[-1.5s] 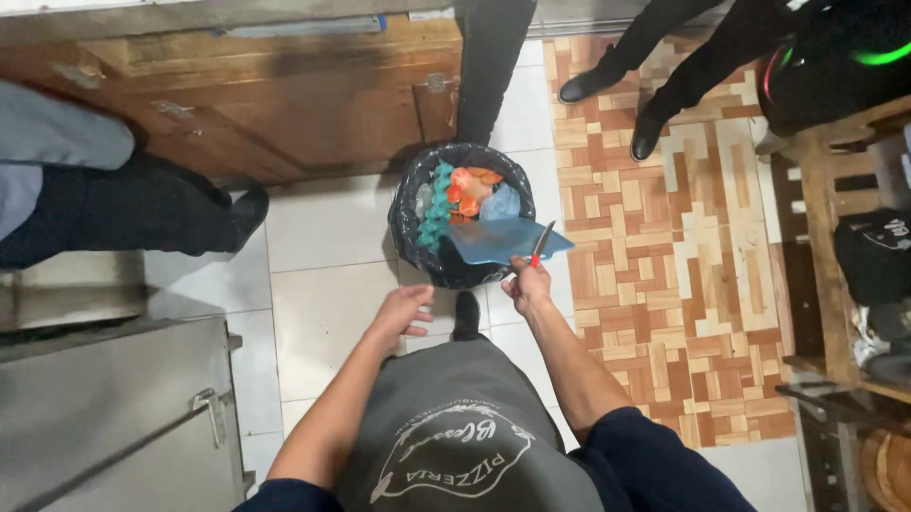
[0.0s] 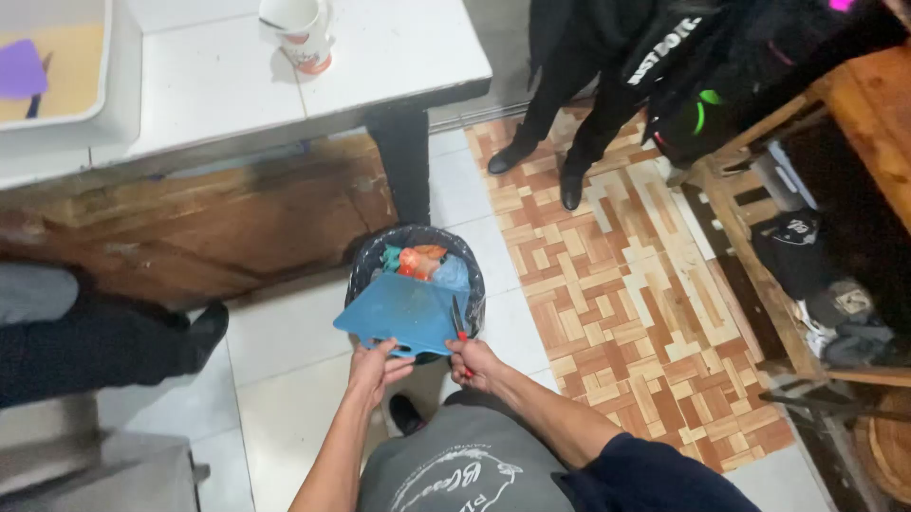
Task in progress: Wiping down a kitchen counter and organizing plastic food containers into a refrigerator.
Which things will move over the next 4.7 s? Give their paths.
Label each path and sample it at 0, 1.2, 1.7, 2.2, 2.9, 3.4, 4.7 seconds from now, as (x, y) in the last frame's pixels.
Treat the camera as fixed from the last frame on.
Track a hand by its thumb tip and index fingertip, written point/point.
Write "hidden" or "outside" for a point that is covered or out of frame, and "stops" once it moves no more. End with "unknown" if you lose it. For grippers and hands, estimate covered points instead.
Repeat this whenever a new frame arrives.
blue plastic cutting board: (401, 314) (389, 321) (381, 321) (380, 326) (381, 332) stops
red-handled knife: (460, 326) (433, 297) (404, 338) (432, 284) (437, 288) (415, 325) (399, 327)
left hand: (390, 338)/(384, 332) (370, 372)/(362, 359) (363, 372)/(356, 358) (358, 383)/(350, 366) (359, 391)/(349, 377) stops
right hand: (450, 338)/(454, 345) (472, 306)/(441, 294) (448, 342)/(418, 321) (466, 298)/(442, 280) (470, 303)/(448, 285) (462, 332)/(432, 312) (448, 328)/(415, 314)

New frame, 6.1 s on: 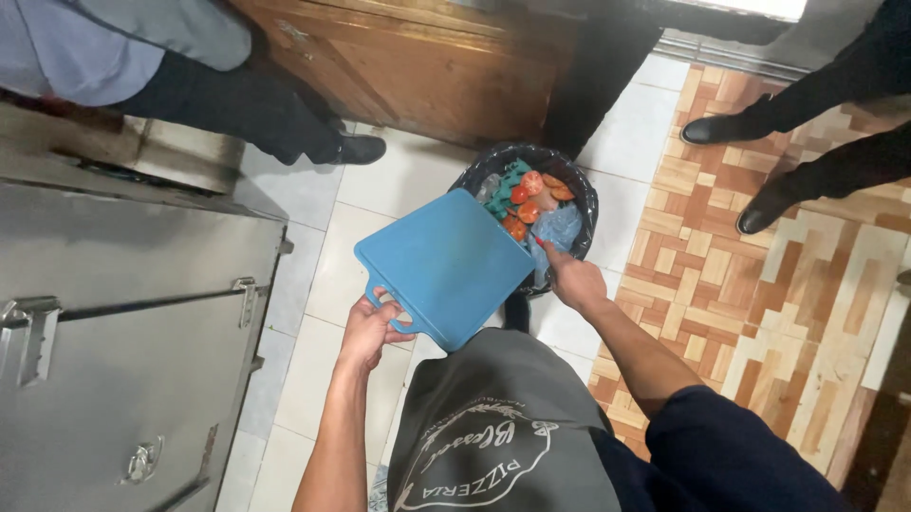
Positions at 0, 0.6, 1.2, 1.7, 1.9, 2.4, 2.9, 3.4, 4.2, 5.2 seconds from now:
blue plastic cutting board: (444, 267) (437, 259) (410, 218) (291, 324) (242, 388) outside outside outside outside outside
red-handled knife: (535, 238) (576, 266) (596, 228) (477, 267) (426, 283) (287, 329) outside outside stops
left hand: (397, 306)/(399, 287) (392, 301)/(392, 287) (366, 323)/(361, 309) (295, 415)/(288, 387) (260, 479)/(248, 449) outside outside outside outside outside
right hand: (554, 276)/(543, 241) (590, 281)/(583, 265) (617, 251)/(606, 256) unknown

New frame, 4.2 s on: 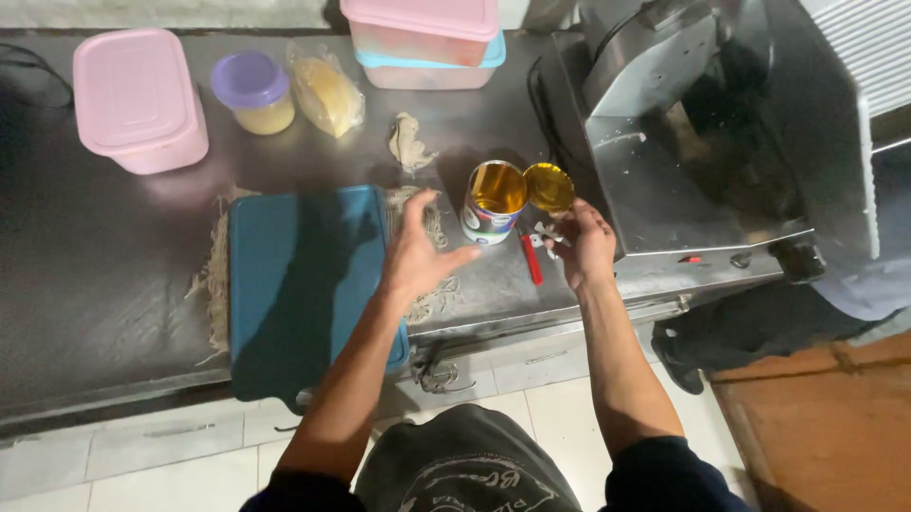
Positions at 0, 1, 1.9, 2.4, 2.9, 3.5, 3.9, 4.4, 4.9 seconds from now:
opened tin can: (492, 203) (488, 207) (489, 225) (550, 272) outside outside outside outside outside
left hand: (471, 253)/(426, 197) (509, 238)/(471, 175) (496, 261)/(485, 190) (594, 327)/(602, 243) (716, 473)/(727, 404) (864, 505)/(863, 458) outside outside outside
right hand: (581, 200)/(569, 200) (574, 203)/(567, 195) (497, 253)/(500, 235) (613, 332)/(629, 315) outside outside outside outside outside

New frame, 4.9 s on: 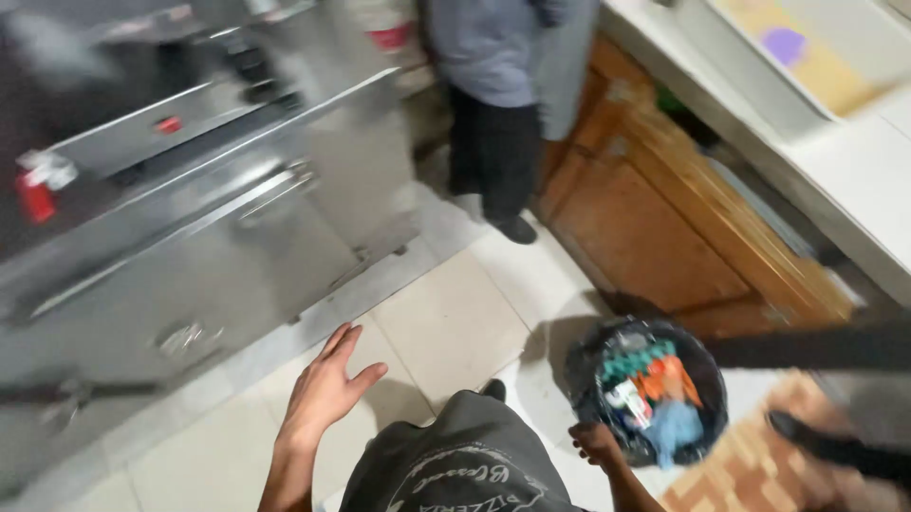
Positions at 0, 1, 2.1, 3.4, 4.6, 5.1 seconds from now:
blue plastic cutting board: outside outside outside outside (262, 442) (371, 468)
small metal can opener: (48, 168) (48, 168) (48, 168) (48, 168) (48, 168) (102, 151)
left hand: (376, 367)/(347, 326) outside outside outside outside (84, 156)/(81, 141)
right hand: (569, 428)/(568, 435) (139, 422)/(144, 410) outside outside outside outside

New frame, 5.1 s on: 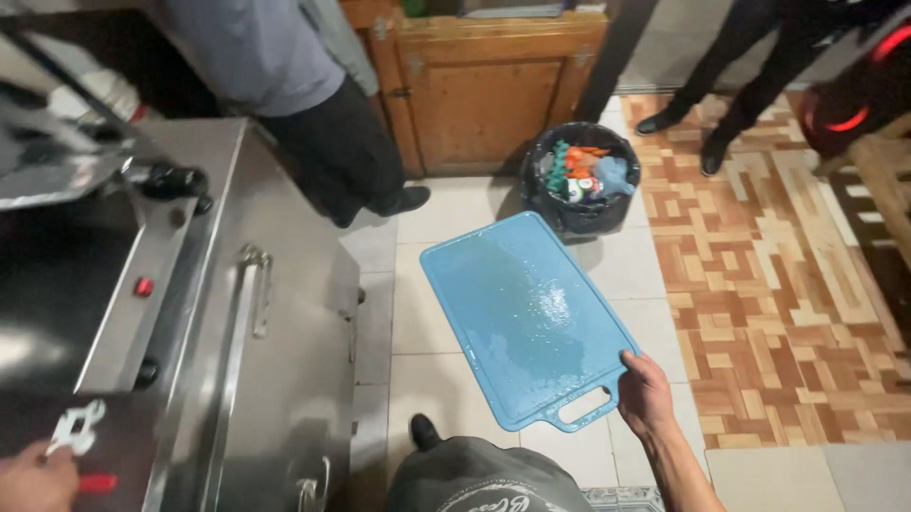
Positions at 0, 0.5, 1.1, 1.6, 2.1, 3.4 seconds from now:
blue plastic cutting board: (528, 319) (541, 223) (583, 60) outside outside outside
small metal can opener: (77, 427) (256, 269) (429, 117) (444, 53) outside outside
right hand: (627, 352)/(617, 346) (626, 252)/(624, 251) (657, 98)/(658, 101) outside outside outside

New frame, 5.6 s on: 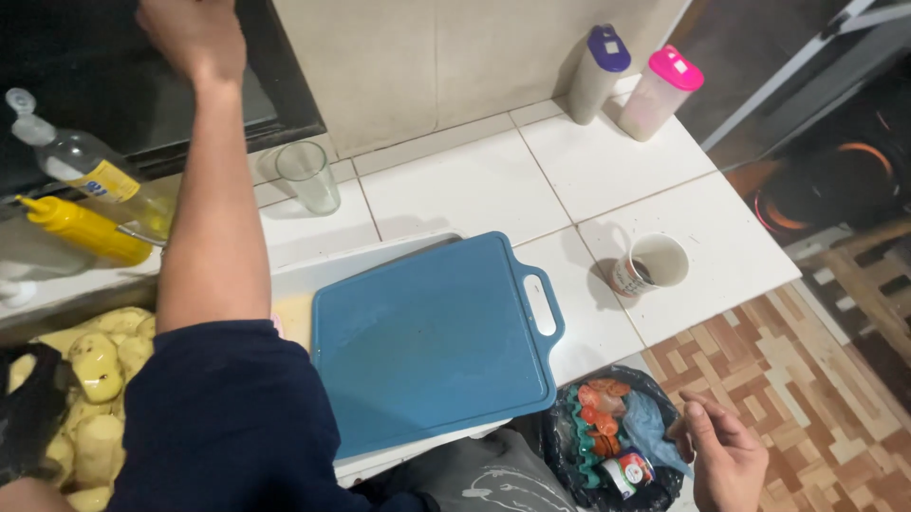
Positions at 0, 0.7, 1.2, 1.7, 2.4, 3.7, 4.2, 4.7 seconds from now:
right hand: (694, 408)/(686, 396) (669, 461)/(660, 446) outside outside outside unknown

